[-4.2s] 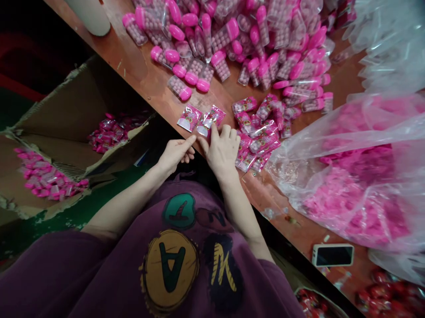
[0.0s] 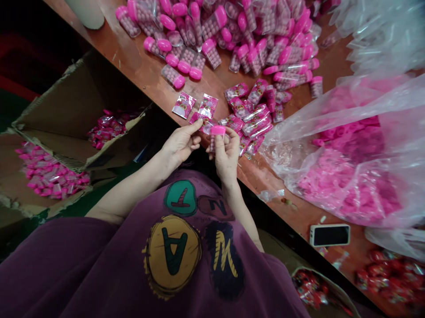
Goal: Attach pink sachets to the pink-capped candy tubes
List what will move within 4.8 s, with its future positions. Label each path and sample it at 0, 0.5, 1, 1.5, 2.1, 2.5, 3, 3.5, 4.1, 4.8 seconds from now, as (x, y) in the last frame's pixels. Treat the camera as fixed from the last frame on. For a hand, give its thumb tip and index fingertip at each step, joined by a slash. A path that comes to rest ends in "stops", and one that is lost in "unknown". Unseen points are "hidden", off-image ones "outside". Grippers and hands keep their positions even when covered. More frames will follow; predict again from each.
pink printed sachet: (201, 122) (200, 125) (205, 122) (205, 123) (255, 112) hidden hidden hidden hidden hidden
pink-capped candy tube: (216, 139) (212, 144) (212, 145) (209, 143) (255, 114) hidden hidden hidden hidden hidden
pink printed sachet: (208, 106) (208, 106) (208, 106) (208, 106) (208, 106) (202, 120) (197, 131) (206, 120) (208, 120) (208, 117)
left hand: (207, 118)/(200, 128) (206, 117)/(200, 129) (215, 124)/(204, 138) (217, 129)/(208, 140) (217, 128)/(215, 141) (192, 122)/(191, 137) (198, 132)/(192, 140) (204, 121)/(194, 132) (216, 121)/(208, 130) (212, 109)/(199, 118)
right hand: (219, 133)/(224, 129) (216, 136)/(218, 132) (212, 140)/(219, 133) (210, 146)/(216, 136) (247, 121)/(263, 107) (193, 132)/(201, 120) (210, 128)/(210, 120) (215, 119)/(213, 132) (216, 118)/(213, 129) unknown

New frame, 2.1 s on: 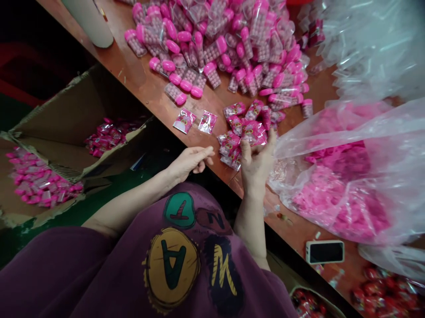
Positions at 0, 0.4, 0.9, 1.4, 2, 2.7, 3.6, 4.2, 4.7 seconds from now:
pink printed sachet: (207, 122) (201, 135) (195, 146) (205, 136) (207, 137) (208, 134) (203, 140) stops
pink-capped candy tube: (307, 109) (307, 109) (307, 109) (307, 109) (307, 109) hidden (222, 156) (212, 160) (209, 162)
left hand: (215, 146)/(213, 158) (191, 138)/(189, 151) (197, 148)/(191, 155) (203, 139)/(193, 148) (214, 140)/(206, 147) (211, 128)/(198, 135) (208, 131)/(197, 144) (211, 140)/(200, 151) (213, 148)/(202, 161)
right hand: (243, 141)/(259, 128) (192, 147)/(200, 134) (209, 144)/(209, 136) (213, 136)/(211, 148) (214, 137)/(211, 146) unknown

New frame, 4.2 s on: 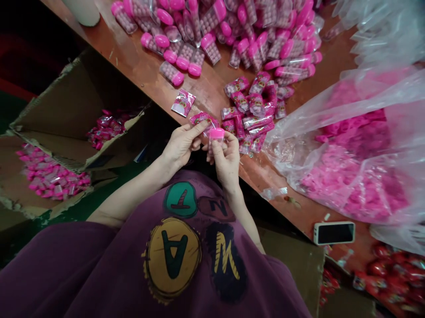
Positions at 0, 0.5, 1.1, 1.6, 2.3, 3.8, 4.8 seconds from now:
pink printed sachet: hidden hidden hidden (204, 120) (194, 126) (210, 112) (208, 112)
pink-capped candy tube: (196, 62) (196, 62) (196, 62) (196, 62) (196, 62) (233, 114) (229, 115)
left hand: (213, 117)/(201, 132) (216, 127)/(205, 142) (218, 133)/(209, 146) (214, 131)/(213, 145) (196, 127)/(195, 135) (214, 115)/(206, 130) (211, 111)/(208, 118)

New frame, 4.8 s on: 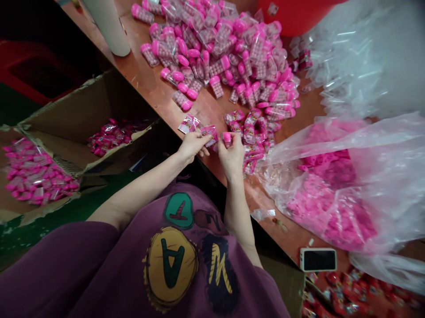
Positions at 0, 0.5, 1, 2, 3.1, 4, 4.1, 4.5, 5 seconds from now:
pink-capped candy tube: (227, 140) (233, 142) (227, 146) (216, 155) (218, 155) (212, 156) stops
left hand: (212, 134)/(209, 140) (216, 136)/(208, 146) (211, 136)/(208, 144) (212, 134)/(207, 147) (206, 134)/(200, 145) (211, 139)/(204, 150) (214, 142)/(203, 151) (215, 143)/(203, 155) (217, 145)/(205, 155)

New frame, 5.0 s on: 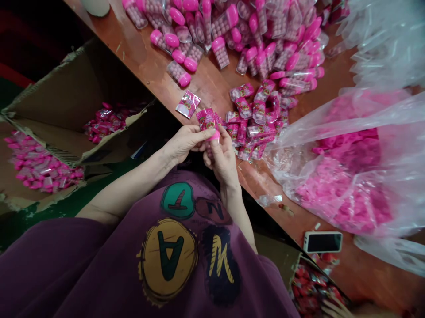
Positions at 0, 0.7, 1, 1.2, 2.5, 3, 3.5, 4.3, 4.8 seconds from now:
pink printed sachet: (208, 120) (206, 119) (208, 116) (211, 122) hidden hidden hidden (263, 109) hidden
pink-capped candy tube: (212, 141) (210, 141) (212, 137) (212, 138) hidden hidden hidden (262, 111) hidden
pink printed sachet: hidden hidden hidden hidden (218, 124) (218, 124) (218, 124) (218, 124) (199, 133)
left hand: (220, 127)/(207, 140) (214, 128)/(205, 138) (217, 126)/(212, 137) (222, 131)/(217, 141) (260, 184)/(263, 166) (248, 176)/(260, 170) (223, 132)/(227, 135) (210, 132)/(210, 139) (207, 135)/(199, 145)
right hand: (214, 139)/(215, 126) (211, 144)/(215, 129) (215, 143)/(212, 129) (212, 142)/(222, 128) (229, 162)/(229, 156) unknown

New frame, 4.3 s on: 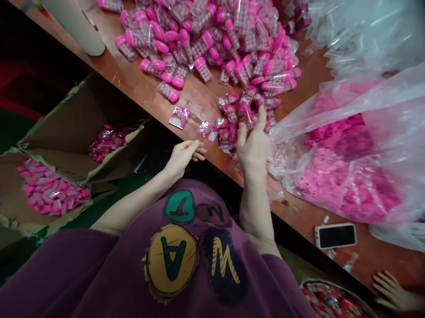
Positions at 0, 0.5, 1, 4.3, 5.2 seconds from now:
pink printed sachet: (208, 131) (193, 141) (206, 130) (217, 153) (215, 142)
pink-capped candy tube: hidden hidden hidden (239, 165) (224, 160)
left hand: (201, 139)/(203, 146) (199, 142)/(194, 152) (209, 134)/(206, 141) (223, 161)/(216, 157) (222, 146)/(219, 154)
right hand: (238, 125)/(252, 112) (196, 152)/(196, 145) (209, 133)/(210, 124) (240, 165)/(238, 161) (227, 158)/(230, 150)

